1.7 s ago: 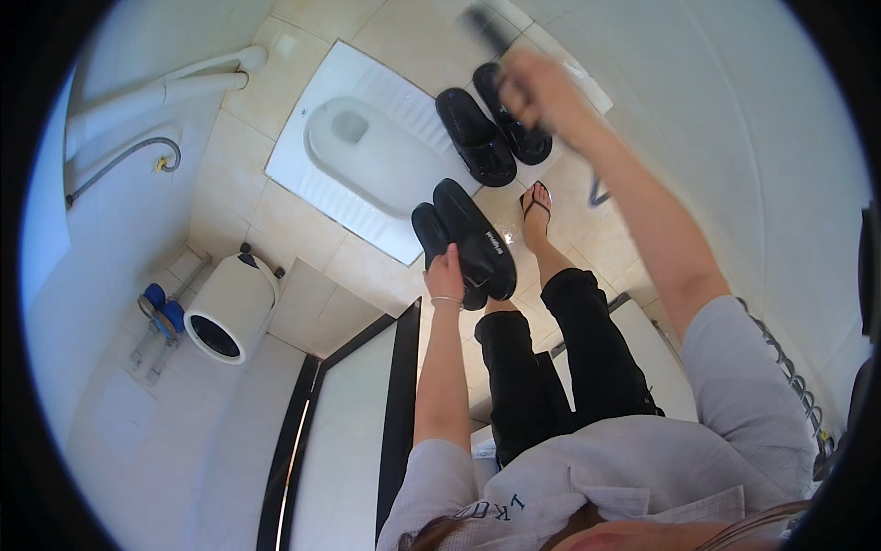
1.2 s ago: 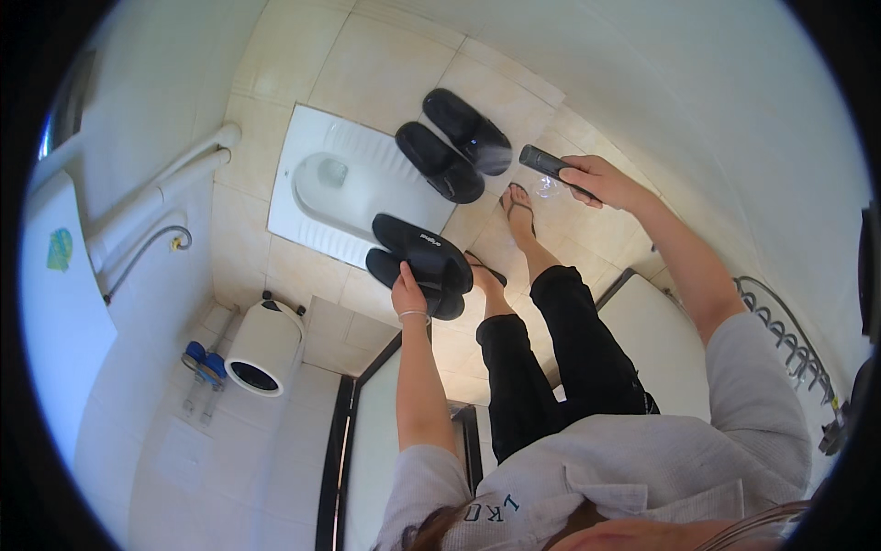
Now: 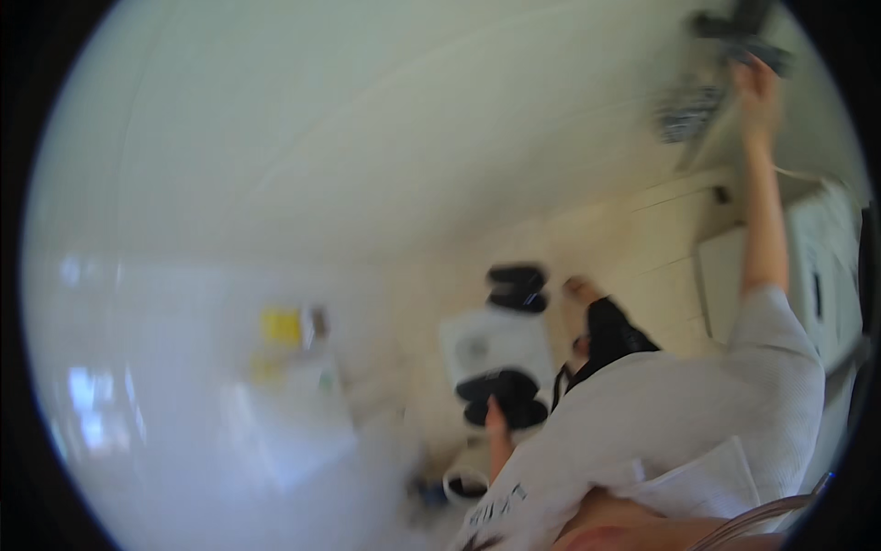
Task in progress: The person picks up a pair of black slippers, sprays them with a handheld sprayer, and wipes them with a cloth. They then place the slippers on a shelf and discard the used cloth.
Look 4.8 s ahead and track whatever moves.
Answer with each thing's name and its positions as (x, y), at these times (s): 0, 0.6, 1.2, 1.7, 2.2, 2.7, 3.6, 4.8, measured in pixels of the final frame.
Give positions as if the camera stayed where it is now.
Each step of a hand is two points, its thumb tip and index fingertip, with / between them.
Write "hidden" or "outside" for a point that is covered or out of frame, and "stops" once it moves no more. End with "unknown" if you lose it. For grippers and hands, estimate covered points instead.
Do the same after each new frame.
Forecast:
black handheld sprayer: (757, 55) hidden hidden (734, 18) stops
black slipper with white logo: (504, 413) (528, 427) (507, 422) (498, 345) (627, 268) (742, 228) (845, 221) (838, 218)
black slipper with white logo: (497, 386) (528, 419) (513, 410) (531, 349) (664, 294) (774, 262) (860, 280) (861, 275)
pair of black slippers: (518, 288) (510, 291) (537, 290) (654, 294) (721, 395) (728, 460) (830, 337) (843, 341)
left hand: (492, 395)/(501, 403) (516, 428)/(524, 428) (483, 420)/(495, 417) (484, 335)/(505, 324) (642, 240)/(645, 248) (749, 217)/(730, 223) (843, 255)/(834, 241) (835, 256)/(841, 236)
right hand: (731, 62)/(733, 57) (509, 300)/(500, 298) (523, 256)/(522, 276) (671, 259)/(652, 273) (749, 374)/(732, 377) (753, 454)/(732, 464) (833, 324)/(829, 332) unknown

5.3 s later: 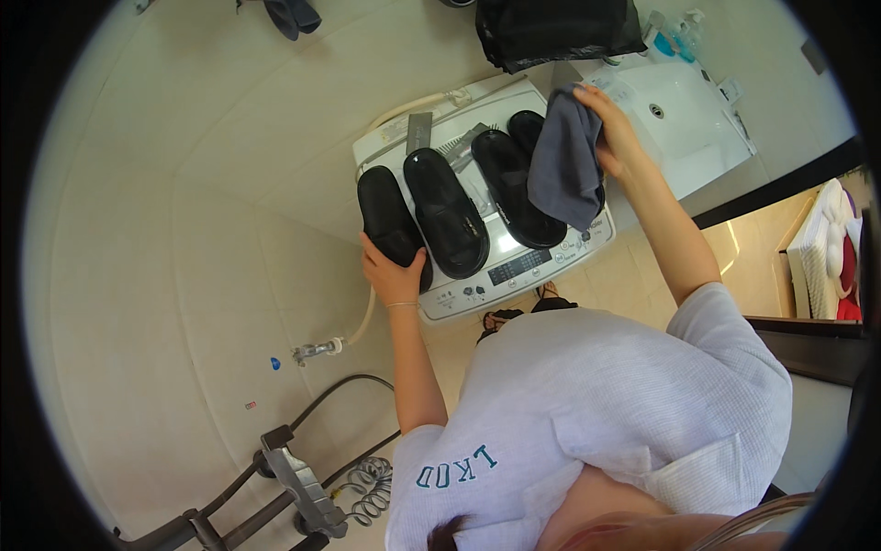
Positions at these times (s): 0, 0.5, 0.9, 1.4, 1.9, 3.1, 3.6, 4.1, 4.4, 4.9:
black slipper with white logo: (392, 225) (428, 239) (408, 235) (524, 179) (670, 179) (723, 238) (809, 309) (725, 245) (728, 291) (733, 303)
blue-grey cloth: (567, 158) (517, 236) (497, 289) (635, 214) (673, 225) (719, 286) (719, 308) (771, 253) (753, 208) (756, 228)
left hand: (421, 250)/(361, 234) (404, 307)/(363, 237) (450, 276)/(413, 192) (485, 179)/(545, 145) (659, 225)/(665, 188) (693, 345)/(731, 268) (770, 406)/(820, 235) (738, 275)/(710, 201) (745, 274)/(720, 230) (753, 303)/(727, 231)
right hand: (578, 88)/(569, 79) (481, 191)/(473, 161) (508, 230)/(499, 211) (662, 271)/(660, 219) (690, 239)/(690, 224) (727, 317)/(740, 288) (737, 347)/(732, 314) (795, 275)/(798, 242) (780, 284)/(784, 252) (782, 267)/(788, 247)

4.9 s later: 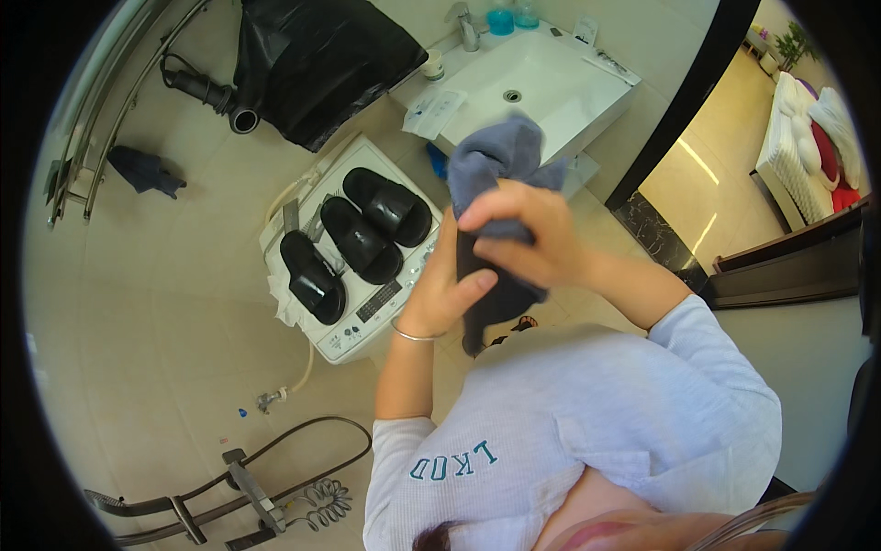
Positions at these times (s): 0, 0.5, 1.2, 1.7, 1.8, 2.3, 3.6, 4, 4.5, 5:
black slipper with white logo: (489, 282) (497, 263) (450, 278) (386, 292) (397, 294) (418, 302) (366, 235) (345, 254) (389, 262) (433, 231)
blue-grey cloth: (502, 179) (499, 193) (496, 187) (199, 269) (193, 243) (406, 232) (482, 237) (491, 274) (414, 183) (495, 209)
left hand: (487, 276)/(479, 202) (492, 272)/(479, 214) (390, 256)/(413, 224) (315, 249)/(378, 194) (309, 252)/(372, 189) (316, 276)/(336, 224) (323, 254)/(372, 175) (289, 306)/(332, 178) (325, 276)/(364, 196) (466, 268)/(366, 201)
right hand: (483, 218)/(472, 188) (496, 156)/(491, 160) (430, 191)/(425, 196) (112, 186)/(124, 176) (139, 129)/(148, 129) (340, 311)/(317, 252) (449, 281)/(425, 252) (444, 315)/(414, 290) (441, 265)/(386, 215) (471, 115)/(456, 123)

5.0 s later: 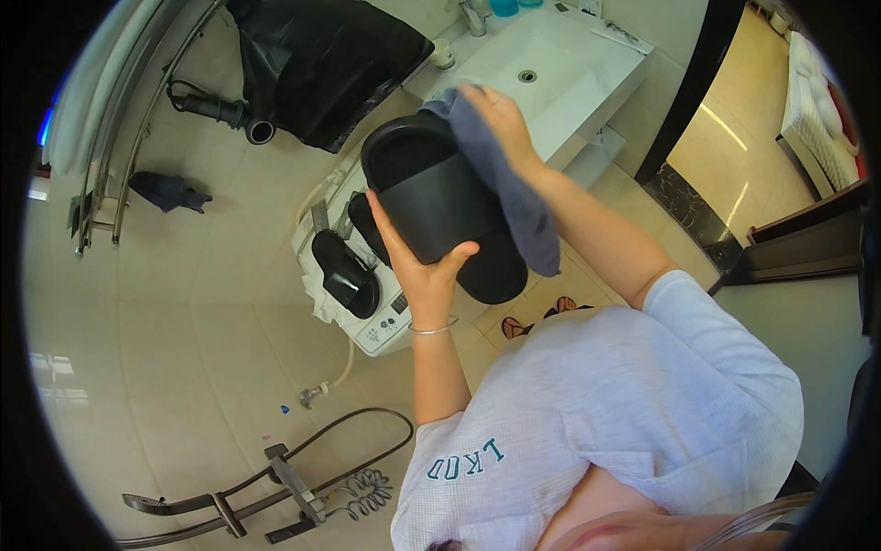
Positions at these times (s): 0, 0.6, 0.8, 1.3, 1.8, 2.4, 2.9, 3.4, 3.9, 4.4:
black slipper with white logo: (440, 207) (363, 244) (387, 257) (405, 313) (406, 249) (355, 329) (326, 360) (327, 303) (343, 277) (343, 277)
black slipper with white logo: (346, 273) (346, 273) (346, 273) (346, 273) (346, 273) (346, 273) (289, 285) (251, 266) (272, 268) (340, 258)
blue-grey cloth: (507, 179) (450, 285) (477, 224) (359, 258) (494, 279) (509, 289) (371, 276) (343, 226) (391, 272) (530, 225)
left hand: (482, 241)/(374, 188) (368, 223)/(380, 204) (377, 246)/(389, 224) (389, 266)/(393, 251) (382, 240)/(377, 226) (347, 336)/(356, 325) (328, 374)/(315, 370) (321, 318)/(311, 311) (384, 293)/(359, 249) (325, 236)/(363, 200)
right hand: (465, 88)/(453, 99) (469, 311)/(444, 306) (483, 216)/(461, 190) (413, 313)/(406, 295) (485, 313)/(475, 270) (496, 307)/(501, 297) (374, 286)/(353, 265) (331, 235)/(334, 221) (382, 217)/(377, 233) (548, 181)/(522, 192)

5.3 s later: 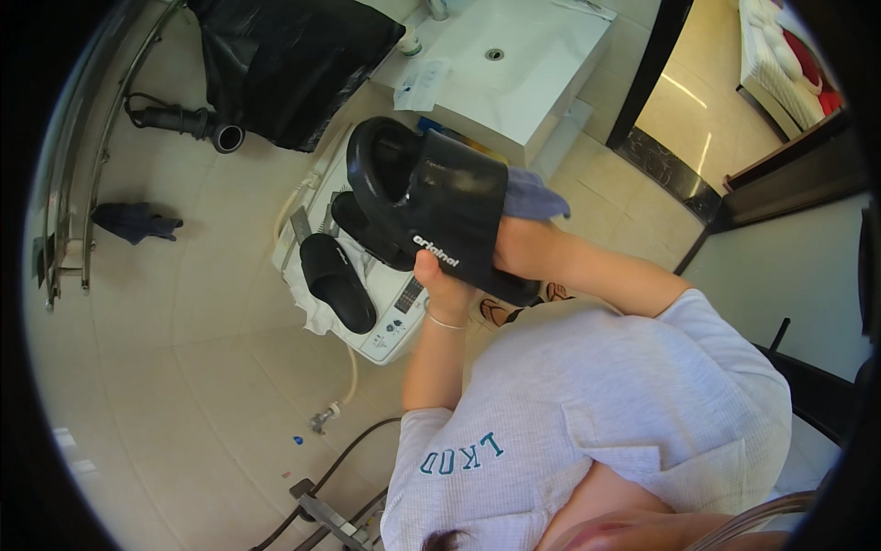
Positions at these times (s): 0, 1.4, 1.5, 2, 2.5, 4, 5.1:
black slipper with white logo: (440, 207) (299, 283) (307, 262) (414, 254) (426, 278) (351, 256) (402, 273)
blue-grey cloth: (533, 200) (433, 280) (441, 259) (395, 188) (401, 183) (426, 237) (392, 237)
left hand: (388, 250)/(433, 190) (302, 373)/(288, 302) (288, 361)/(285, 280) (382, 304)/(408, 222) (379, 302)/(418, 245) (305, 286)/(330, 226) (359, 321)/(382, 252)
right hand: (467, 247)/(444, 230) (423, 292)/(389, 282) (462, 255)/(434, 231) (370, 254)/(369, 228) (375, 198)/(366, 187) (393, 274)/(354, 261) (374, 267)/(378, 248)

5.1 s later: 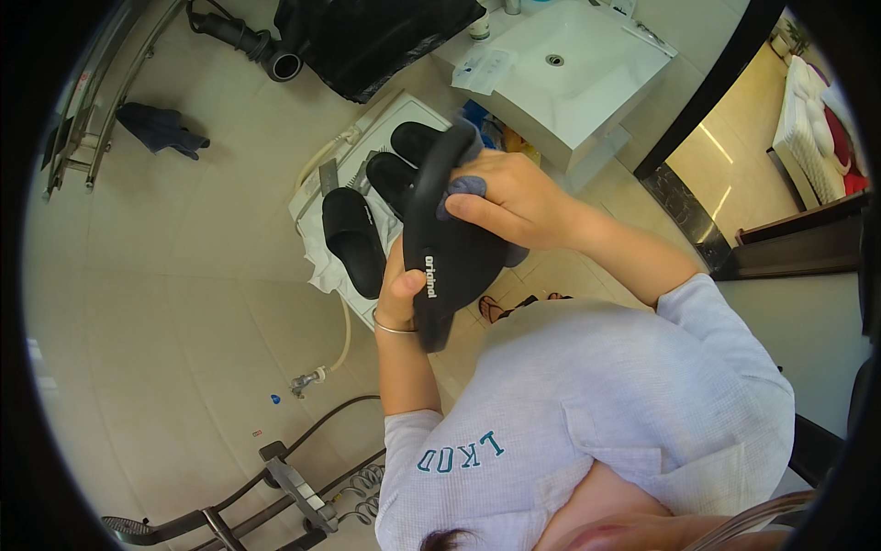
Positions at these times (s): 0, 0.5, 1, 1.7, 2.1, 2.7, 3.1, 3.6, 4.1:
black slipper with white logo: (354, 241) (354, 241) (354, 241) (354, 241) (354, 241) (354, 241) (354, 241) (358, 230) (346, 218)
black slipper with white logo: (452, 237) (466, 261) (426, 238) (377, 232) (308, 303) (351, 330) (305, 277) (314, 249) (337, 241)
blue-grey cloth: (468, 193) (489, 185) (509, 194) (350, 175) (435, 334) (314, 308) (393, 300) (347, 193) (388, 209)
left hand: (399, 276)/(432, 213) (408, 264)/(454, 222) (360, 205)/(448, 162) (418, 226)/(412, 207) (315, 288)/(323, 277) (336, 303)/(338, 289) (290, 288)/(290, 284) (298, 250)/(286, 251) (321, 246)/(305, 250)
right hand: (444, 217)/(446, 202) (461, 118)/(444, 133) (458, 94)/(428, 122) (391, 206)/(361, 184) (453, 344)/(433, 343) (349, 355)/(340, 352) (375, 288)/(379, 280) (368, 207)/(353, 183) (371, 194)/(376, 180)

